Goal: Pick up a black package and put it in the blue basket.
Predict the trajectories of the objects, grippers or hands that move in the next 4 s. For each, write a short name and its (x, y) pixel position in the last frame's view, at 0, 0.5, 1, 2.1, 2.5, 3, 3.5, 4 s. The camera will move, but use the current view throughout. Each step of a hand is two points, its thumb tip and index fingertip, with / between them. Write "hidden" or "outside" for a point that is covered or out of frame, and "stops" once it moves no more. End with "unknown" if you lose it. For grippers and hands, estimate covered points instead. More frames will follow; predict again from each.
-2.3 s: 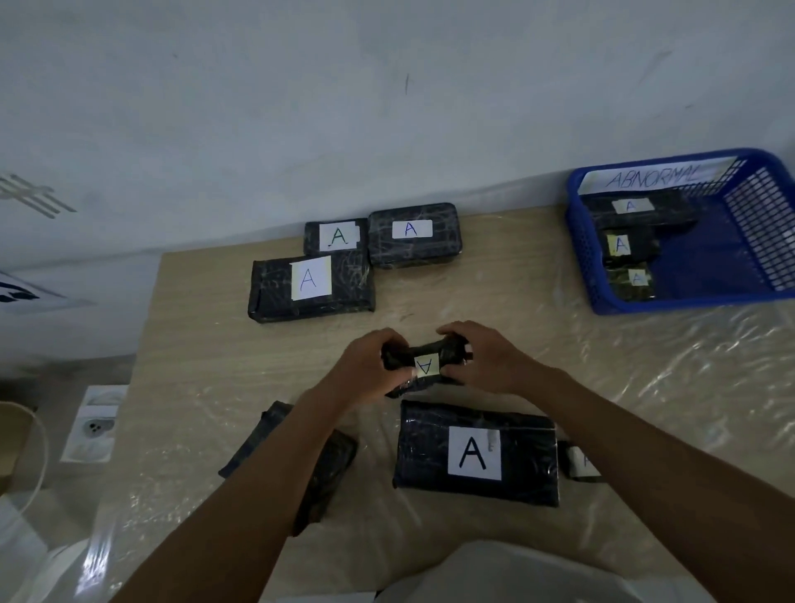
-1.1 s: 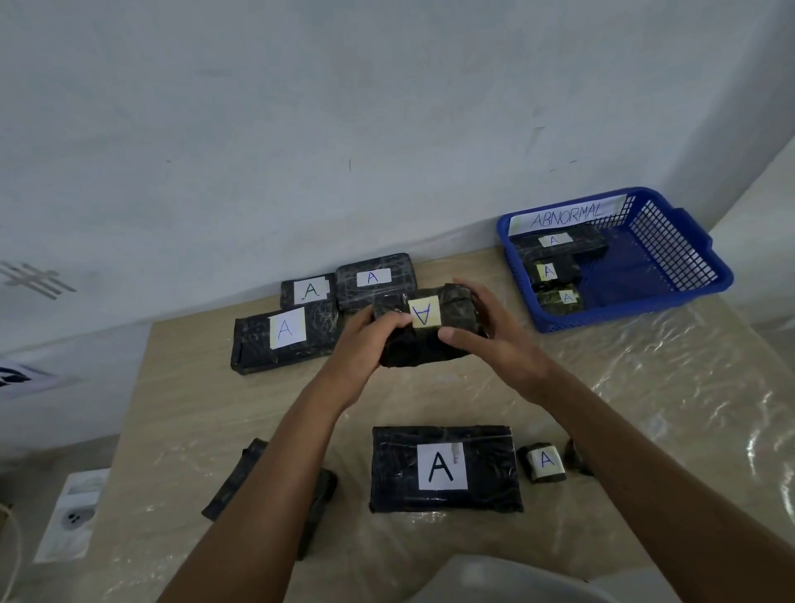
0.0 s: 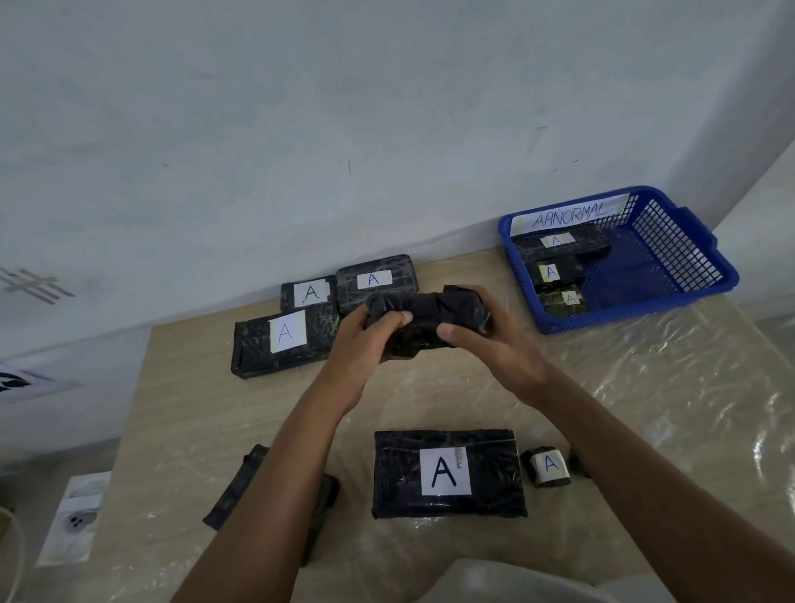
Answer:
small black package with yellowish A label: (427, 318) (430, 318) (430, 318) (425, 312) (436, 305) (433, 309) (439, 324) (430, 323)
left hand: (407, 314)/(412, 311) (418, 320)/(411, 303) (407, 312)/(414, 312) (401, 304)/(409, 308) (404, 310)/(430, 319) (413, 294)/(424, 283) (422, 306)/(431, 294) (391, 290)/(411, 298)
right hand: (437, 329)/(441, 299) (436, 316)/(449, 285) (438, 322)/(454, 277) (455, 301)/(441, 296) (469, 291)/(450, 288) (454, 300)/(444, 280) (455, 307)/(451, 299) (440, 325)/(445, 287)

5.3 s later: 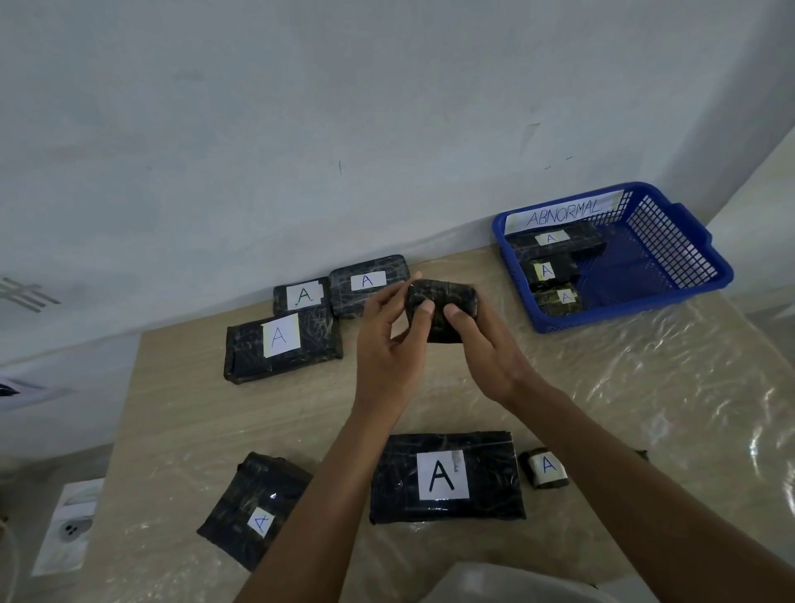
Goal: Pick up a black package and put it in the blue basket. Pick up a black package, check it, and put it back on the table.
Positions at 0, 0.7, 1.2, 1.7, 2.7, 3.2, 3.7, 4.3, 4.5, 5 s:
small black package with yellowish A label: (440, 310) (450, 322) (513, 350) (665, 302) (611, 290) (619, 287) stops
long black package with large A label: (446, 476) (446, 476) (446, 476) (446, 476) (446, 476) (446, 476) (446, 476) (444, 482) (443, 490) (443, 455)
left hand: (424, 303)/(423, 277) (431, 315)/(429, 289) (477, 298)/(465, 291) (596, 264)/(617, 292) (608, 311)/(580, 305) (611, 311)/(586, 289) (485, 388)/(454, 355) (430, 482)/(404, 423) (432, 497)/(403, 447) (421, 459)/(398, 416)
right hand: (448, 307)/(431, 299) (473, 309)/(460, 296) (533, 343)/(522, 318) (683, 299)/(682, 302) (628, 274)/(622, 267) (631, 272)/(633, 247) (530, 354)/(524, 313) (463, 500)/(468, 426) (465, 513)/(470, 444) (469, 415)/(478, 393)

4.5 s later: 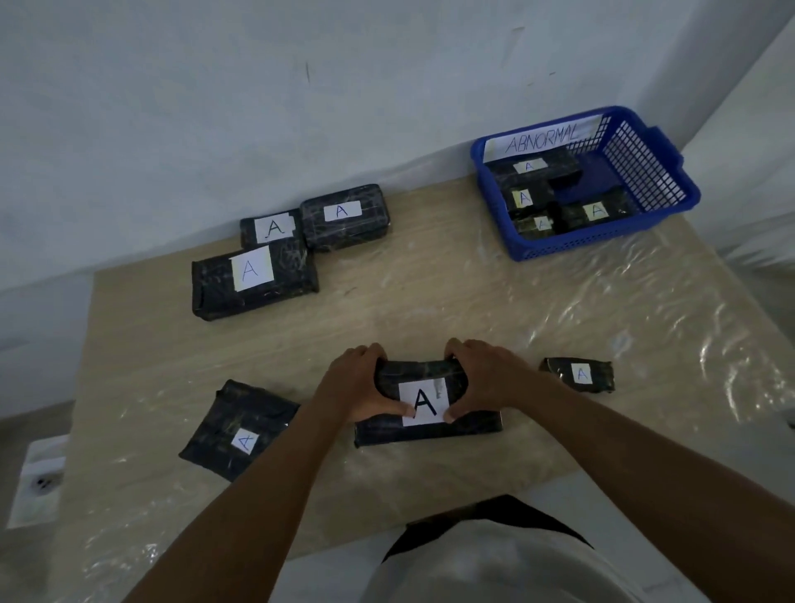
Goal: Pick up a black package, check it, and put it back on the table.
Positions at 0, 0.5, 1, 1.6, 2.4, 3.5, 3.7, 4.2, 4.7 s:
long black package with large A label: (426, 402) (427, 363) (436, 293) (433, 258) (418, 229) (425, 213) (411, 209) (414, 202) (424, 206)
left hand: (415, 412)/(385, 371) (405, 372)/(380, 336) (381, 267)/(375, 275) (387, 262)/(374, 254) (381, 252)/(374, 248) (363, 221)/(346, 203) (341, 212)/(330, 203) (363, 202)/(338, 188) (377, 192)/(350, 182)
right hand: (446, 424)/(450, 364) (451, 330)/(459, 311) (469, 249)/(476, 235) (466, 241)/(465, 234) (463, 238)/(465, 216) (484, 174)/(476, 170) (471, 169)/(467, 157) (464, 183)/(465, 165) (473, 188)/(479, 189)

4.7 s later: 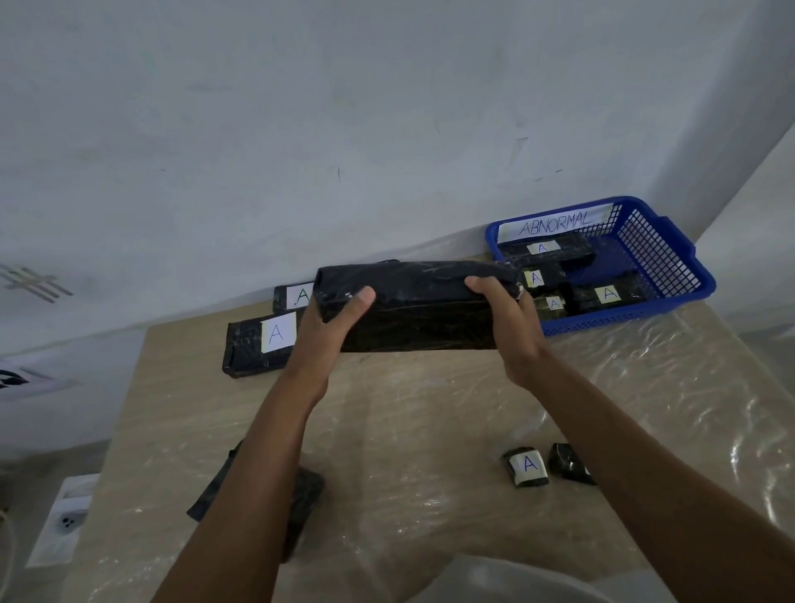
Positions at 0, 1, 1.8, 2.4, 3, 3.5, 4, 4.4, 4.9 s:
long black package with large A label: (416, 305) (408, 291) (410, 303) (410, 310) (407, 289) (402, 294) (421, 295) (442, 310) (438, 298)
left hand: (378, 289)/(361, 274) (372, 301)/(359, 288) (355, 298)/(359, 294) (363, 299)/(350, 289) (360, 287)/(335, 275) (362, 281)/(336, 273) (357, 287)/(369, 294) (423, 259)/(411, 246) (420, 252)/(418, 262)
right hand: (469, 283)/(475, 283) (456, 292)/(461, 278) (441, 322)/(468, 244) (462, 276)/(468, 281) (458, 285)/(463, 269) (451, 283)/(460, 262) (494, 240)/(467, 251) (482, 257)/(480, 268) (458, 261)/(455, 264)

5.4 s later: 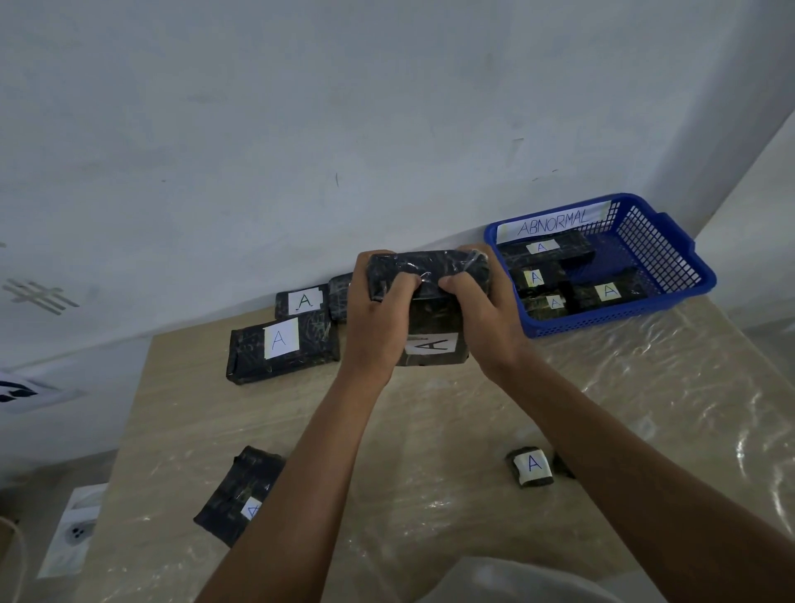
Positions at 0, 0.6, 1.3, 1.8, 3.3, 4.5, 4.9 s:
long black package with large A label: (430, 302) (426, 318) (420, 300) (441, 300) (356, 345) (366, 316) (369, 325)
left hand: (411, 277)/(407, 270) (398, 237)/(400, 251) (399, 279)/(422, 293) (419, 284)/(417, 277) (296, 292)/(318, 293) (319, 351)/(312, 327) (319, 352)/(311, 327)
right hand: (444, 278)/(445, 267) (432, 298)/(455, 251) (435, 314)/(440, 272) (466, 269)/(457, 273) (407, 333)/(404, 346) (429, 308)/(426, 308) (418, 318)/(435, 312)

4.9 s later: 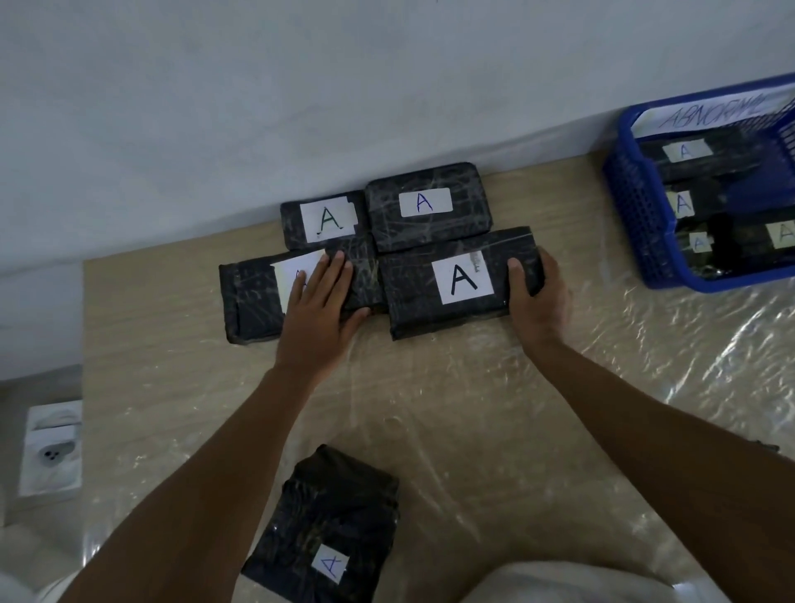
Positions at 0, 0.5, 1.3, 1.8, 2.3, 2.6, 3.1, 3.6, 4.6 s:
long black package with large A label: (462, 281) (480, 342) (480, 342) (480, 342) (480, 342) (480, 342) (480, 342) (480, 342) hidden
square black package with small A label: (327, 531) (327, 531) (335, 533) (410, 524) (483, 484) (634, 430) (727, 382) (726, 376) (757, 387)
left hand: (364, 305)/(344, 263) (364, 345)/(349, 301) (307, 531)/(295, 503) (378, 508)/(361, 474) (467, 470)/(442, 435) (661, 427)/(563, 339) (771, 410)/(684, 316) (771, 426)/(674, 324) outside/(687, 301)
right hand: (515, 260)/(530, 249) (481, 291)/(511, 248) (346, 558)/(345, 482) (410, 519)/(402, 461) (522, 468)/(505, 415) (710, 414)/(672, 361) outside outside outside

